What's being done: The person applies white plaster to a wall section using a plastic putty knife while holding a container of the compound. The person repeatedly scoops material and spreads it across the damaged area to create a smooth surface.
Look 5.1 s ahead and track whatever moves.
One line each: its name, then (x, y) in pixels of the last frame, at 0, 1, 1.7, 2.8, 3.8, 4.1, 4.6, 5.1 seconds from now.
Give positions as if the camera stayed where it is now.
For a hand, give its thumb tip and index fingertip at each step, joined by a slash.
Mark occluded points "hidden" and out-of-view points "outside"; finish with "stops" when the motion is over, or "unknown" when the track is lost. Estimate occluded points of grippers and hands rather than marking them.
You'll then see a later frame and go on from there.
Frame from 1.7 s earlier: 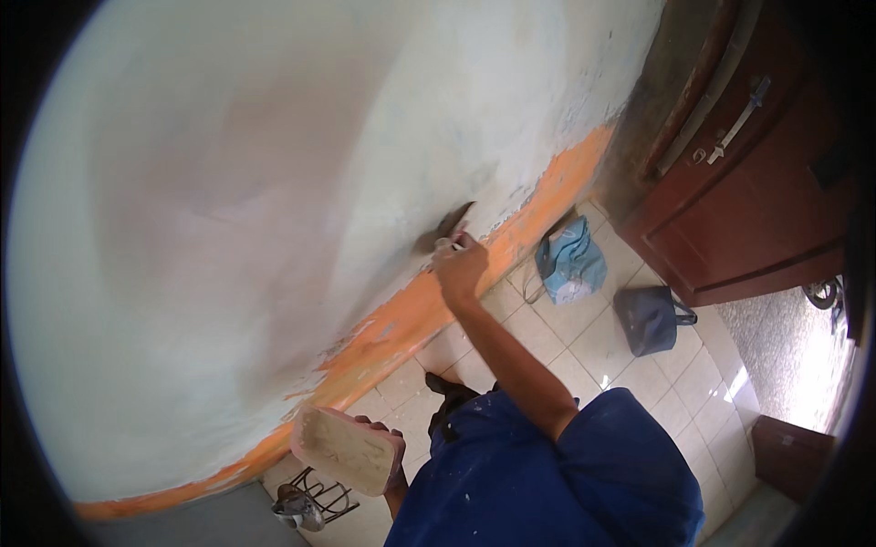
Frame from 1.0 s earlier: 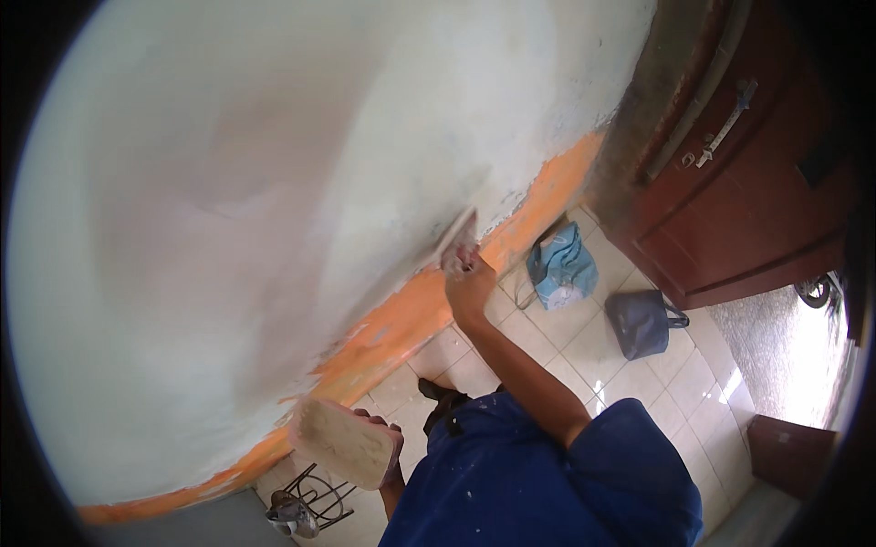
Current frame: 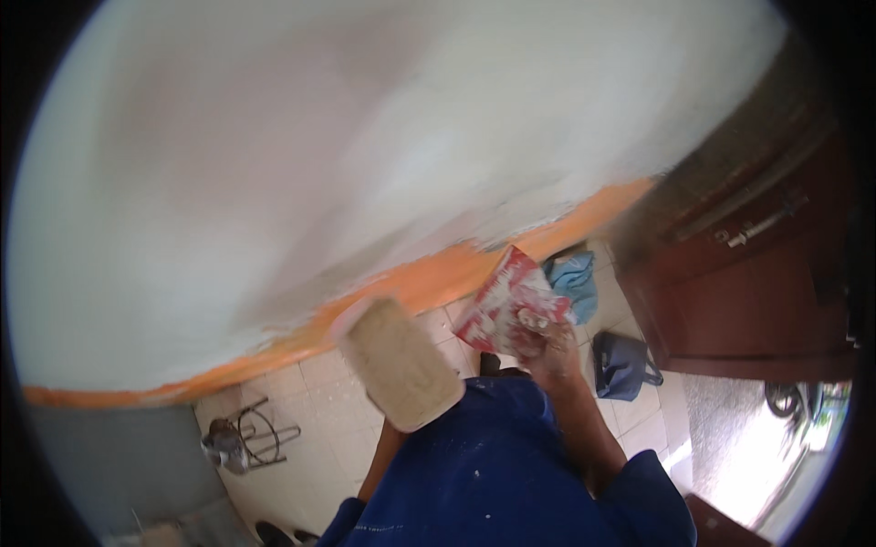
red plastic putty knife: (509, 304) (416, 353) (433, 350) (478, 355) (460, 339) (462, 300) (443, 263) (430, 277)
rectangular plastic plaster container: (398, 362) (444, 360) hidden (450, 365) (416, 366) (384, 375) (332, 386) (326, 380)
right hand: (526, 318)/(518, 307) (425, 383)/(425, 329) (448, 367)/(451, 324) (493, 338)/(492, 325) (477, 344)/(471, 330) (470, 302)/(469, 293) (441, 260)/(443, 263) (428, 288)/(424, 282)

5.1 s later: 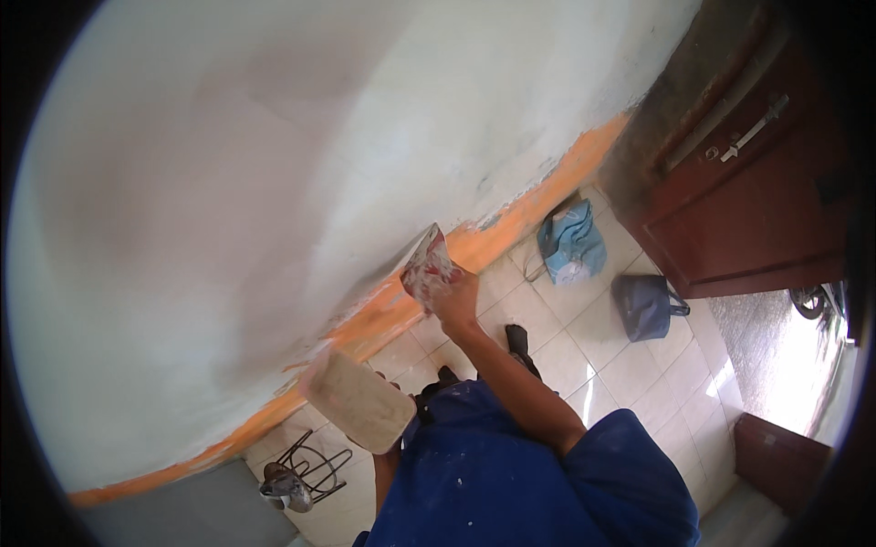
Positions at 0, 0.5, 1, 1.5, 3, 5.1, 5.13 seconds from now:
red plastic putty knife: (430, 268) (450, 253) (461, 277) (419, 256) (428, 246) (476, 233) (470, 229)
rectangular plastic plaster container: (357, 399) (355, 409) (360, 408) (354, 424) (354, 437) stops
left hand: (353, 403)/(368, 384) (352, 412)/(368, 390) (350, 414)/(373, 388) (343, 427)/(364, 401) (344, 444)/(365, 415) (346, 438)/(358, 410) (345, 439)/(358, 411)
right hand: (431, 280)/(426, 275) (452, 247)/(455, 245) (465, 275)/(467, 268) (415, 261)/(417, 269) (420, 251)/(425, 257) (464, 237)/(464, 241) (459, 234)/(461, 237)

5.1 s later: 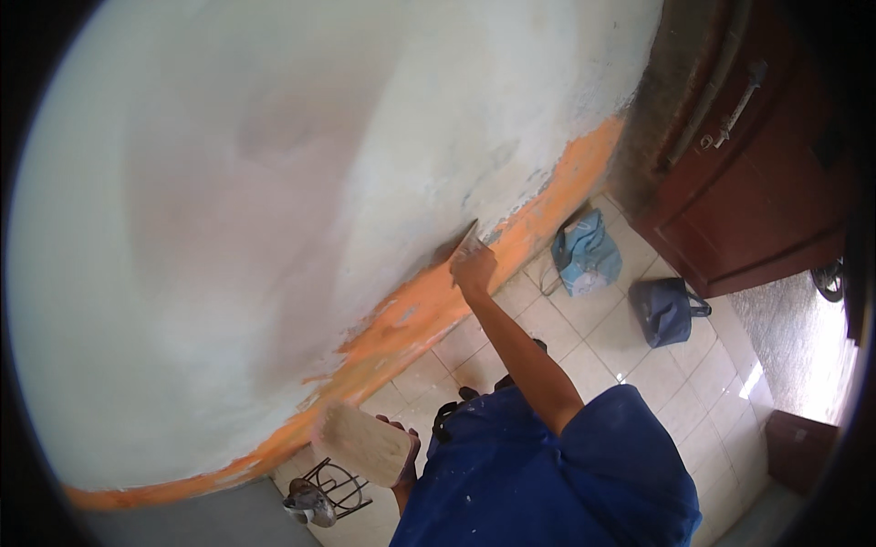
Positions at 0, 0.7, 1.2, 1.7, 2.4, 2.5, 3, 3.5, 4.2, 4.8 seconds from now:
red plastic putty knife: (467, 248) (460, 265) (418, 330) (375, 309) (373, 294) (366, 321) (382, 281) (401, 302) (401, 321) (386, 270)
rectangular plastic plaster container: (363, 443) (358, 438) (353, 439) (353, 446) (354, 442) (353, 441) (355, 449) (354, 443) (350, 438) (343, 446)
left hand: (357, 448)/(369, 422) (350, 443)/(364, 418) (344, 442)/(358, 416) (343, 452)/(355, 425) (343, 449)/(356, 423) (342, 447)/(356, 421) (347, 454)/(358, 426) (346, 455)/(361, 422) (340, 447)/(355, 421) (336, 459)/(343, 427)
right hand: (457, 253)/(459, 256) (454, 273)/(453, 277) (418, 324)/(416, 318) (372, 322)/(371, 325) (376, 309)/(375, 305) (377, 329)/(371, 319) (379, 289)/(382, 296) (396, 314)/(395, 311) (407, 336)/(404, 318) (391, 256)/(391, 253)

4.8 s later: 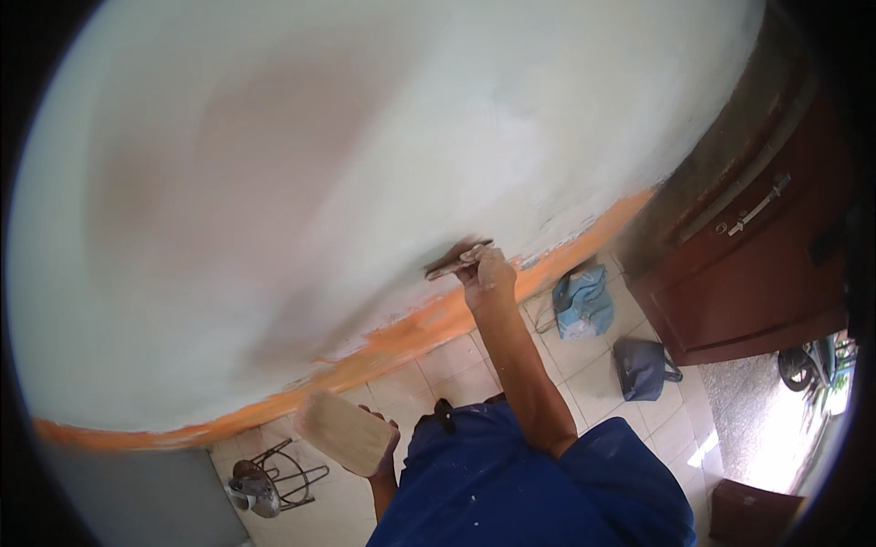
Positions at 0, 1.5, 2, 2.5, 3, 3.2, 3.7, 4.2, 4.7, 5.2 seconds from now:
red plastic putty knife: (460, 260) (475, 300) (478, 238) (486, 290) (495, 286) (475, 267) (429, 298) (476, 257) (510, 239) (479, 232)
left hand: (335, 445)/(349, 412) (343, 455)/(356, 421) (342, 448)/(356, 417) (343, 450)/(357, 420) (339, 445)/(354, 414) (335, 442)/(350, 415) (326, 428)/(345, 405) (338, 429)/(358, 408) (345, 429)/(364, 407) (350, 437)/(364, 413)
right hand: (469, 248)/(471, 245) (487, 300)/(482, 287) (506, 268)/(504, 257) (508, 305)/(502, 281) (502, 298)/(507, 282) (469, 290)/(482, 267) (428, 322)/(429, 300) (491, 260)/(489, 249) (518, 248)/(529, 244) (491, 238)/(498, 232)

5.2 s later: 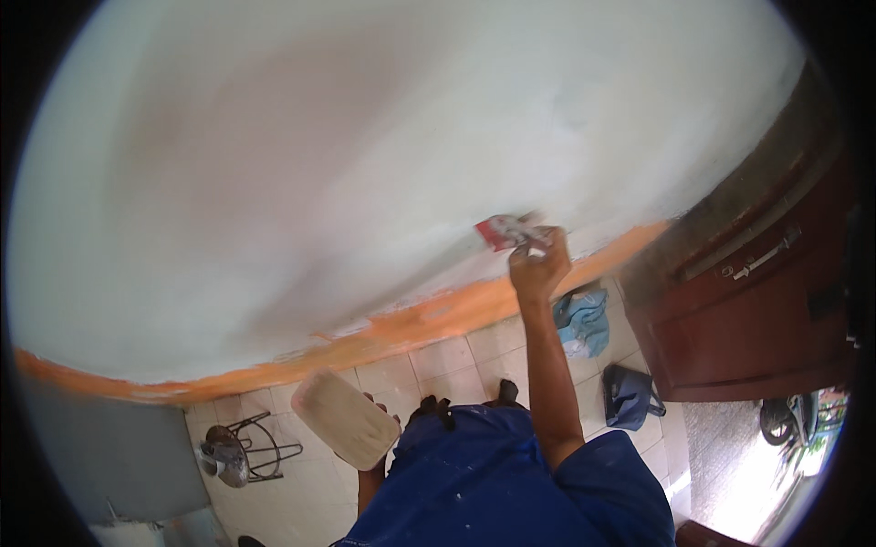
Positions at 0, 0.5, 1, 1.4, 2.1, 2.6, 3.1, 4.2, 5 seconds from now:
red plastic putty knife: (509, 232) (520, 261) (421, 280) (505, 258) (434, 387) (420, 379) (404, 381) (458, 375) (478, 345)
rectangular plastic plaster container: (346, 418) (347, 419) (332, 419) (338, 413) (391, 385) (414, 383) (418, 385) (435, 390) (435, 365)
left hand: (338, 420)/(356, 398) (336, 424)/(361, 400) (322, 421)/(346, 397) (326, 417)/(351, 392) (355, 386)/(383, 361) (367, 376)/(394, 352) (377, 376)/(395, 347) (386, 376)/(419, 360) (385, 362)/(417, 345)
right hand: (519, 240)/(528, 236) (515, 275)/(520, 262) (416, 297)/(418, 281) (484, 286)/(496, 269) (445, 376)/(449, 353) (430, 387)/(441, 354) (416, 385)/(423, 361) (475, 358)/(472, 351) (487, 361)/(486, 339)

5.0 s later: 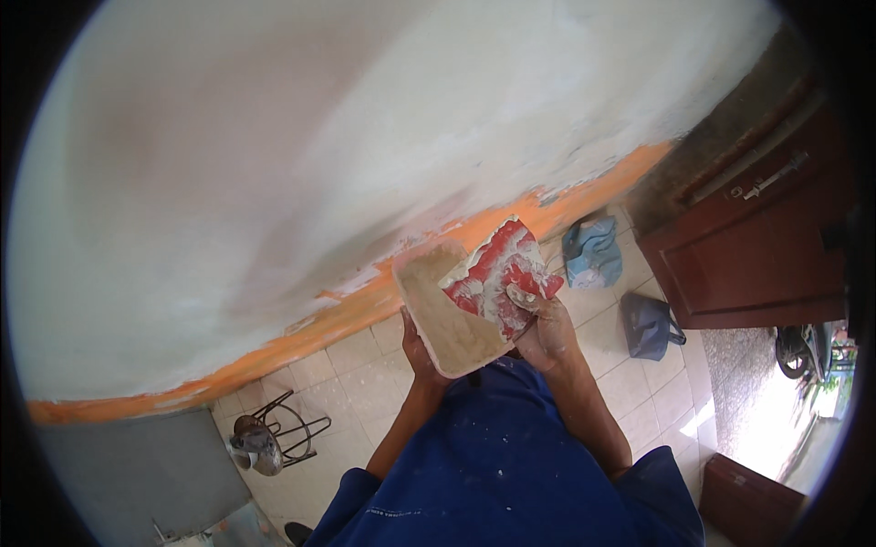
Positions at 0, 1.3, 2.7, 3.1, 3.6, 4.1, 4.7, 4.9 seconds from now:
red plastic putty knife: (500, 278) (531, 162) (556, 172) (457, 182) (514, 212) (416, 218) (483, 175) (479, 197)
rectangular plastic plaster container: (454, 308) (432, 310) (424, 326) (399, 341) (385, 345) (370, 354) stops
left hand: (400, 313)/(432, 289) (388, 316)/(422, 291) (378, 330)/(406, 306) (361, 349)/(384, 325) (350, 352)/(373, 331) (340, 366)/(366, 341) (340, 375)/(363, 349) (339, 375)/(362, 350)
right hand: (512, 293)/(507, 269) (526, 163)/(525, 157) (544, 187)/(546, 171) (432, 231)/(460, 179) (504, 231)/(514, 202) (413, 256)/(427, 210) (489, 190)/(493, 167) (479, 208)/(483, 188)

